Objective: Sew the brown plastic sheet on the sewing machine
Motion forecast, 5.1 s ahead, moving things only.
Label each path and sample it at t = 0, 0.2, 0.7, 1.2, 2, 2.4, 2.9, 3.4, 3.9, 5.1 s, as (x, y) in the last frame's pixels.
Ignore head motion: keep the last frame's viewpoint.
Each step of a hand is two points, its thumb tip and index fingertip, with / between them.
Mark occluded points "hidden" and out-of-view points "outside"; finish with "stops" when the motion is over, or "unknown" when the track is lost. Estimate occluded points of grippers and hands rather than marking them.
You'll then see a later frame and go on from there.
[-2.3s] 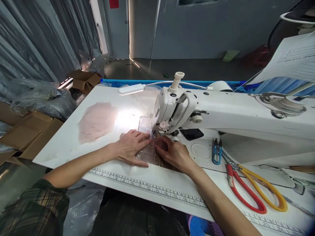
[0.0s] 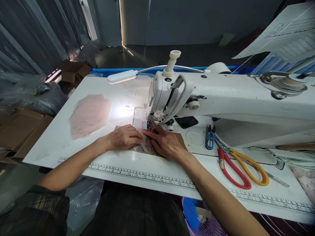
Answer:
sheer pale pink mesh fabric: (140, 134) (141, 133) (140, 133) (140, 133) (140, 133) (140, 132) (138, 133) (139, 130) (139, 130) (139, 128)
left hand: (140, 140)/(139, 143) (139, 140)/(138, 142) (139, 140)/(139, 142) (140, 143)/(138, 144) (139, 142)/(138, 143) (138, 147)/(139, 143) (140, 129)/(140, 128) (142, 134)/(144, 128) (143, 134)/(144, 126) (145, 132)/(145, 125)
right hand: (151, 138)/(143, 132) (152, 138)/(144, 131) (152, 139)/(144, 133) (153, 137)/(145, 131) (157, 137)/(148, 133) (152, 145)/(142, 140) (151, 145)/(143, 140) (151, 145)/(143, 140) (152, 144)/(144, 138) (154, 142)/(145, 136)

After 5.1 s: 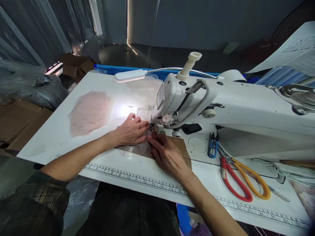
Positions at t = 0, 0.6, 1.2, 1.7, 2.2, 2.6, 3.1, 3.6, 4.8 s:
sheer pale pink mesh fabric: (142, 130) (143, 130) (142, 125) (143, 122) (144, 121) (142, 123) (143, 123) (143, 123) (143, 120)
left hand: (147, 135)/(148, 127) (147, 138)/(149, 136) (149, 134)/(149, 129) (140, 140)/(148, 140) (149, 138)/(147, 138) (147, 144)/(145, 144) (143, 147)/(144, 146) (143, 146)/(145, 147) (145, 147)/(145, 141)
right hand: (156, 146)/(147, 139) (155, 147)/(147, 138) (154, 142)/(148, 133) (163, 132)/(158, 134) (163, 136)/(157, 133) (157, 141)/(149, 133) (157, 142)/(149, 137) (158, 143)/(150, 139) (157, 142)/(149, 134)

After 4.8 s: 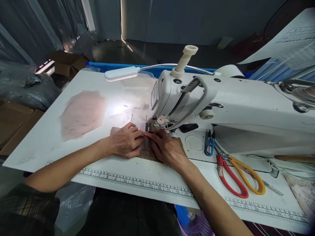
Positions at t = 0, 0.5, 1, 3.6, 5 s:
sheer pale pink mesh fabric: (138, 119) (136, 117) (135, 113) (134, 100) (128, 126)
blue thread snips: (210, 143) (210, 143) (210, 143) (210, 143) (145, 133)
left hand: (141, 147)/(141, 141) (142, 143)/(143, 134) (143, 141)/(142, 130) (142, 117)/(140, 119) (134, 139)/(133, 140)
right hand: (153, 142)/(145, 134) (152, 141)/(146, 133) (158, 133)/(153, 137) (164, 118)/(164, 116) (147, 138)/(148, 131)

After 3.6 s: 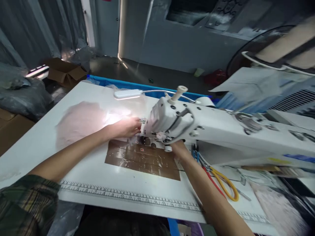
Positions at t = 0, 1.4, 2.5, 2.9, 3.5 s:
sheer pale pink mesh fabric: (132, 115) (127, 139) (125, 162) (123, 164) (122, 169)
blue thread snips: (195, 154) (141, 146) hidden hidden hidden
left hand: (138, 131)/(137, 132) (132, 152)/(131, 152) (132, 183)/(130, 183) (132, 182)/(131, 181) (135, 173)/(135, 163)
right hand: (158, 132)/(157, 131) (143, 151)/(143, 144) (140, 153)/(147, 165) (133, 152)/(143, 164) (159, 157)/(162, 166)

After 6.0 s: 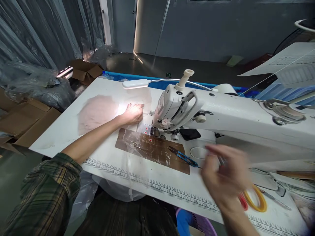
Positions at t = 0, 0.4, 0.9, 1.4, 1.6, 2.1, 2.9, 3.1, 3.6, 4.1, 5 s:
sheer pale pink mesh fabric: (133, 144) (132, 146) (136, 147) (137, 147) (137, 148) (137, 148) (136, 145) (136, 142) (138, 138) stops
left hand: (139, 115)/(139, 116) (138, 127)/(143, 127) (147, 132)/(148, 129) (148, 131)/(151, 128) (147, 130)/(150, 128) (145, 134)/(149, 136) (142, 131)/(134, 130) (143, 125)/(138, 122) (147, 122)/(142, 123) (142, 132)/(140, 130) (145, 139)/(145, 134)
right hand: (186, 150)/(179, 143) (140, 146)/(138, 141) (153, 144)/(148, 136) (152, 143)/(149, 135) (152, 143)/(149, 136) (153, 144)/(149, 135) (150, 155)/(143, 151) (138, 173)/(132, 166) (145, 155)/(139, 147) (164, 138)/(157, 138) (148, 139)/(147, 139)

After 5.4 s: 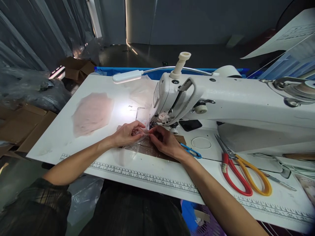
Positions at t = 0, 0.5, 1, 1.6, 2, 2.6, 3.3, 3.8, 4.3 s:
left hand: (144, 135)/(144, 129) (145, 136)/(145, 130) (144, 140)/(146, 140) (145, 149)/(138, 143) (136, 138)/(132, 141) (152, 144)/(149, 142) (142, 133)/(140, 134) (140, 122)/(141, 118) (149, 145)/(145, 143)
right hand: (150, 135)/(149, 135) (149, 135)/(151, 136) (151, 138)/(152, 140) (157, 144)/(156, 144) (145, 144)/(145, 150) (159, 135)/(157, 140) (145, 144)/(148, 141) (157, 140)/(158, 145) (160, 137)/(160, 142)

